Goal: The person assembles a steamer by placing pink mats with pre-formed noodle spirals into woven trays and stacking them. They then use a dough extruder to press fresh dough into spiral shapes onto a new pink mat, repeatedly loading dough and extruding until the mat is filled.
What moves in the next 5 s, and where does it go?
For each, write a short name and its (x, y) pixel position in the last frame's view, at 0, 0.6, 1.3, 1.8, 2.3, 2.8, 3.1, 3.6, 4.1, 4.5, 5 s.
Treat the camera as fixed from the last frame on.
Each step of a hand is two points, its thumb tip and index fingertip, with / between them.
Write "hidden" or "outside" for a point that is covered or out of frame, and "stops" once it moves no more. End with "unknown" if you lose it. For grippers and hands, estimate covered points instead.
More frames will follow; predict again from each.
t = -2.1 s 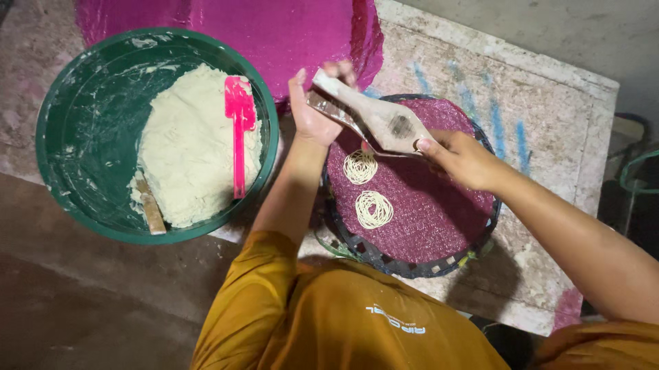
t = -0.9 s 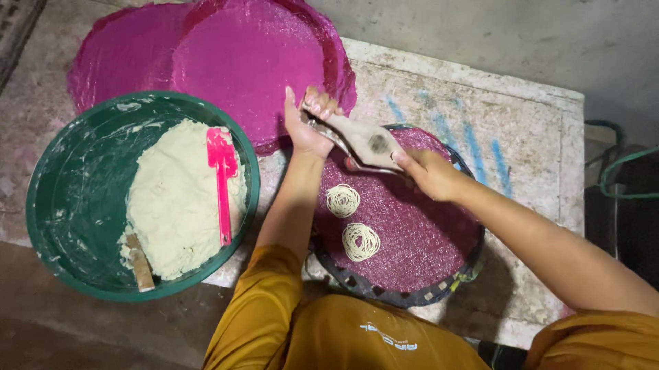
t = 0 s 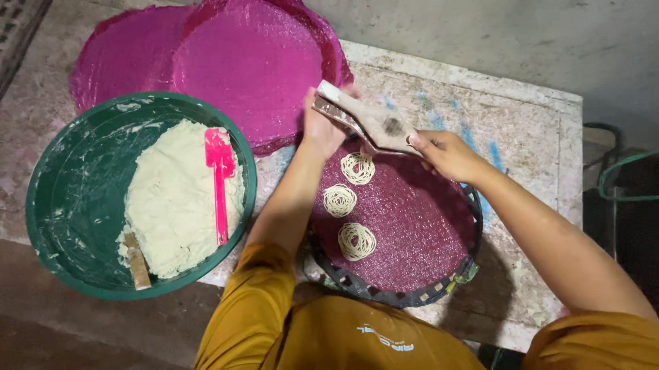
wooden dough extruder: (379, 128) (414, 123) (409, 135) (415, 125) (431, 122) (459, 123) (371, 229) (221, 339) (111, 204) (76, 201) (72, 203)
flat wooden dough scraper: (137, 262) (137, 262) (137, 262) (137, 262) (137, 262) (137, 262) hidden hidden hidden (147, 229) (168, 221)
left hand: (318, 94)/(346, 97) (346, 137)/(348, 118) (358, 82)/(359, 99) (364, 74)/(367, 92) (386, 119)/(396, 136) (395, 148)/(400, 111) (422, 245)/(427, 252) (195, 315)/(213, 295) (135, 255)/(146, 241) (99, 219)/(84, 212) (98, 220)/(70, 205)
right hand: (412, 137)/(421, 158) (446, 137)/(439, 161) (438, 144)/(442, 166) (447, 133)/(453, 151) (461, 137)/(457, 160) (478, 155)/(468, 166) (436, 247)/(465, 217) (297, 369)/(317, 341) (124, 149)/(71, 130) (177, 242)/(190, 234) (208, 212)/(191, 205)

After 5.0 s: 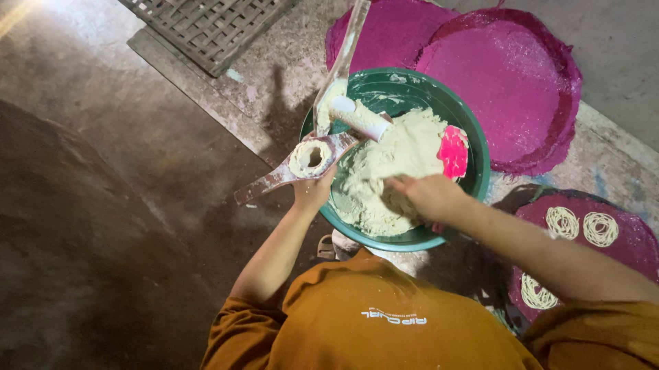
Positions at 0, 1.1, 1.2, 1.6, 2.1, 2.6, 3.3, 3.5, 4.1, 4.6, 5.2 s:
wooden dough extruder: (324, 139) (381, 177) (369, 166) (383, 174) (362, 157) (380, 174) (353, 123) (346, 118) (535, 231) (599, 316) outside
flat wooden dough scraper: (389, 190) (421, 210) (434, 198) (407, 204) (422, 192) (405, 200) (402, 154) (380, 169) (394, 188) stops
dark woven tray lined with pink mat: (582, 262) (582, 262) (582, 262) (582, 262) (582, 262) (582, 262) (582, 262) (582, 262) (582, 262) (582, 262) (538, 269)
left hand: (333, 161)/(322, 139) (384, 199)/(386, 182) (375, 194)/(372, 168) (387, 201)/(388, 176) (371, 177)/(374, 163) (380, 193)/(383, 170) (366, 156)/(358, 128) (354, 137)/(322, 93) (462, 250)/(473, 235) (577, 328)/(587, 298) (475, 281)/(458, 238)
right hand: (410, 197)/(393, 183) (449, 221)/(439, 207) (482, 220)/(467, 205) (444, 215)/(431, 200) (467, 207)/(449, 185) (435, 212)/(422, 195) (428, 185)/(416, 161) (404, 192)/(397, 169) outside/(635, 159) (642, 361)/outside outside

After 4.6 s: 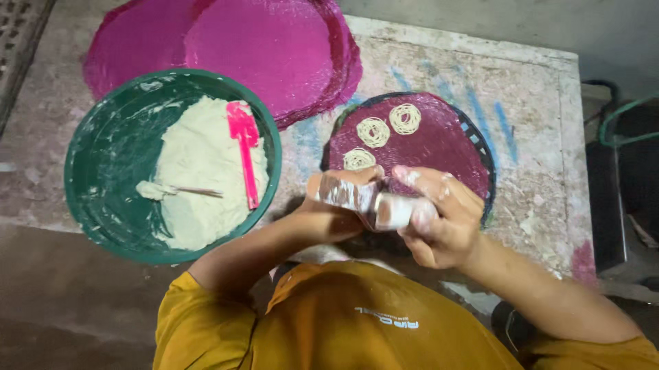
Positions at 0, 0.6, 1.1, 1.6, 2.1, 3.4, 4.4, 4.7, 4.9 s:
wooden dough extruder: (373, 203) (519, 160) (470, 162) (417, 182) (407, 181) (423, 157) (411, 137) (423, 138) (418, 131)
dark woven tray lined with pink mat: (410, 164) (400, 173) (397, 174) (405, 172) stops
left hand: (383, 219)/(384, 188) (348, 218)/(319, 189) (334, 152)/(326, 127) (343, 147)/(352, 127) (331, 138)/(340, 138) (356, 202)/(349, 178) (341, 85)/(356, 97) (353, 87)/(367, 97) (358, 88)/(377, 95)
right hand: (397, 225)/(407, 205) (512, 233)/(485, 181) (496, 216)/(459, 192) (461, 191)/(442, 222) (445, 192)/(446, 230) (461, 176)/(440, 197) (444, 151)/(445, 178) (454, 151)/(460, 178) (453, 145)/(452, 171)

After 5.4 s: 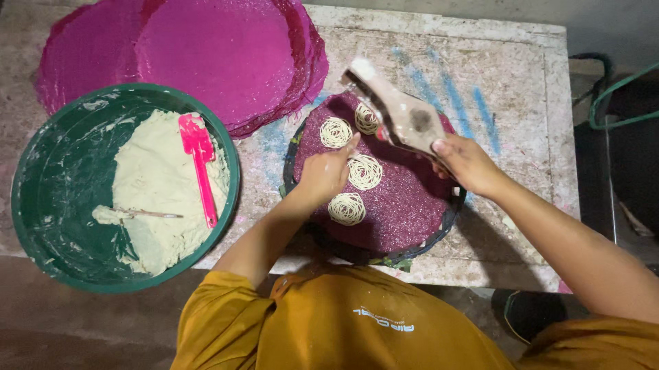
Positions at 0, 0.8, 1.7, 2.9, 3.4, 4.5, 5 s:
wooden dough extruder: (407, 121) (410, 148) (434, 127) (396, 188) (407, 183) (371, 263) (339, 281)
left hand: (343, 166)/(355, 134) (343, 84)/(361, 101) (380, 85)/(406, 98) (321, 129)/(343, 150) (332, 129)/(351, 147) (386, 266)/(396, 249) (302, 262)/(312, 247)
right hand: (438, 143)/(434, 163) (443, 158)/(445, 187) (466, 144)/(469, 170) (432, 199)/(437, 218) (442, 197)/(443, 207) (438, 295)/(447, 240) (436, 327)/(432, 305)

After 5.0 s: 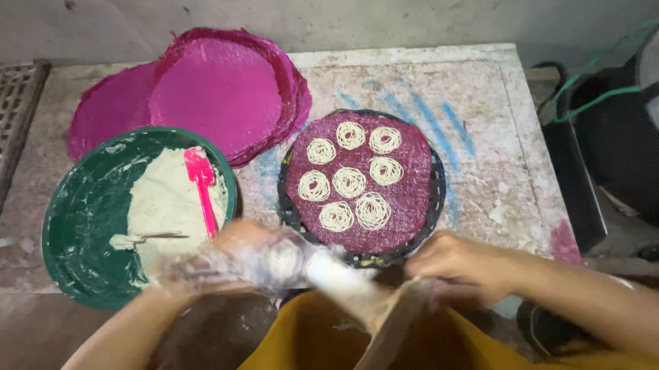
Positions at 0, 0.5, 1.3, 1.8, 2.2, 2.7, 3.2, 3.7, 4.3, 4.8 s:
wooden dough extruder: (329, 272) (292, 215) (224, 222) (204, 224) (103, 231) (89, 263) (85, 253) (116, 241) (115, 237) (100, 233)
flat wooden dough scraper: (157, 236) (157, 236) (157, 236) (157, 236) (157, 236) (161, 240) (164, 244) (163, 225) (101, 244) (91, 230)
pale noodle spiral: (373, 211) (373, 211) (387, 210) (393, 199) (296, 159) hidden hidden hidden hidden hidden
left hand: (296, 262)/(306, 250) (283, 253)/(291, 242) (232, 257)/(235, 253) (215, 261)/(219, 262) (134, 238)/(138, 235) (115, 270)/(115, 268) (118, 257)/(87, 256) (107, 237)/(104, 229) (130, 251)/(105, 225) (123, 245)/(101, 224)
right hand: (417, 299)/(414, 283) (379, 187)/(375, 172) (389, 214)/(393, 200) (396, 205)/(396, 196) (324, 181)/(330, 166) (184, 229)/(175, 220) (182, 248)/(179, 242) (191, 207)/(195, 208) (151, 223)/(129, 220) (148, 192)/(131, 194)

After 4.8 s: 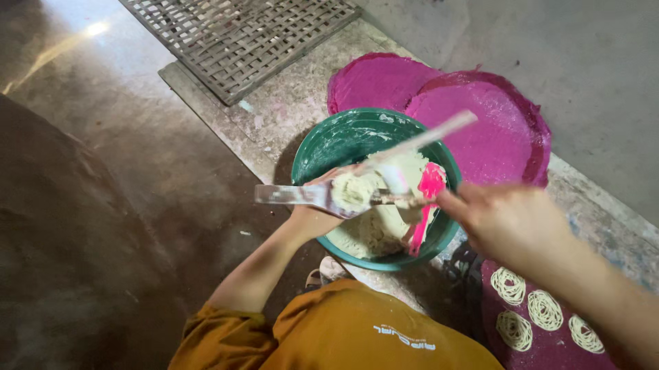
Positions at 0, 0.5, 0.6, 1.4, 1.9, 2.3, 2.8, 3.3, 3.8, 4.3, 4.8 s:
wooden dough extruder: (355, 183) (337, 172) (341, 168) (319, 121) (542, 290) (559, 356) outside (622, 368) outside outside outside
flat wooden dough scraper: (399, 199) (411, 197) (377, 171) (370, 205) (366, 230) stops
left hand: (361, 204)/(361, 178) (345, 192)/(342, 169) (347, 185)/(341, 155) (324, 153)/(317, 150) (472, 309)/(486, 285) outside (637, 312)/outside (593, 271)/(605, 280) (603, 268)/(610, 281) (603, 271)/(633, 295) (551, 343)/(559, 312)
right hand: (470, 216)/(448, 201) (438, 216)/(430, 200) (415, 208)/(408, 185) (387, 228)/(376, 215) outside/(656, 247) outside outside outside outside outside outside

